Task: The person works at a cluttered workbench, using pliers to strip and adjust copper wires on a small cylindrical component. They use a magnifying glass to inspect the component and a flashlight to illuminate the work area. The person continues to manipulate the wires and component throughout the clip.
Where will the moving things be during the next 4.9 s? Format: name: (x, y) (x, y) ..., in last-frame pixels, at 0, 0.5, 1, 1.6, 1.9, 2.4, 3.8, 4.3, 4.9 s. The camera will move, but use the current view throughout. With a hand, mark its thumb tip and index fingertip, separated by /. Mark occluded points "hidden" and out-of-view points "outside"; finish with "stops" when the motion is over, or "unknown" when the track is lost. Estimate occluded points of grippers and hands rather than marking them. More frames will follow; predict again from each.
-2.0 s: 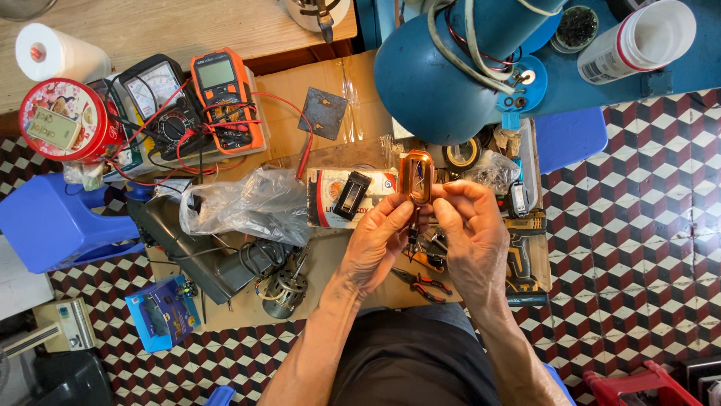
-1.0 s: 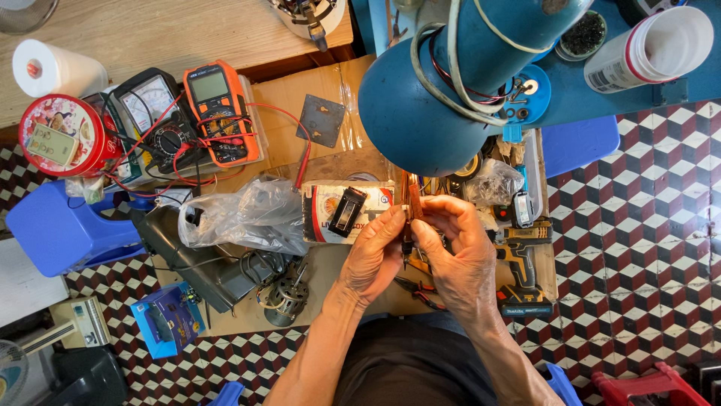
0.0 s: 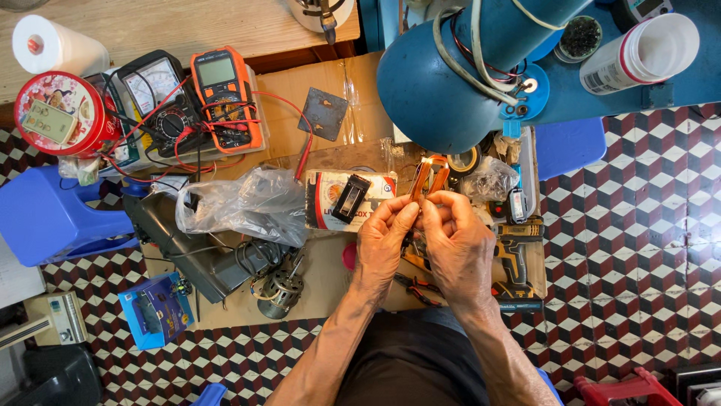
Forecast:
copper wire coil: (429, 179) (430, 185) (434, 188) (434, 191) (432, 195) (435, 192) (441, 192) (429, 196) (429, 203)
right hand: (425, 206)/(429, 198) (426, 209)/(428, 203) (430, 209)/(428, 207) (431, 210)/(433, 205) (430, 211)/(428, 212) (431, 209)/(429, 210) (436, 210)/(432, 210) (440, 209)/(439, 202) (442, 217)/(441, 195)

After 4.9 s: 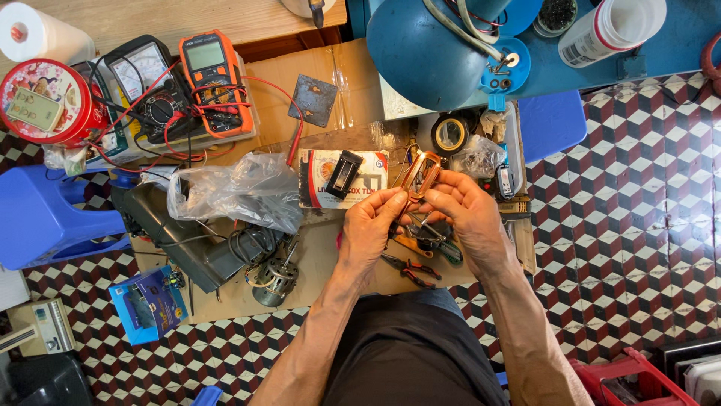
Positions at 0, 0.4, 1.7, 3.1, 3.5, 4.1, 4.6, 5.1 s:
copper wire coil: (420, 178) (424, 181) (414, 130) hidden hidden (382, 117) stops
left hand: (400, 195)/(409, 190) (408, 203)/(409, 195) (395, 144)/(383, 145) (382, 113)/(381, 113) (381, 115)/(379, 115) (382, 114)/(371, 113) (383, 113)/(374, 116) (381, 115)/(377, 122)
right hand: (433, 190)/(431, 171) (429, 187)/(435, 157) (451, 132)/(451, 131) (392, 101)/(390, 110) (391, 105)/(391, 109) (393, 100)/(389, 107) (394, 102)/(392, 117) (392, 99)/(390, 108)

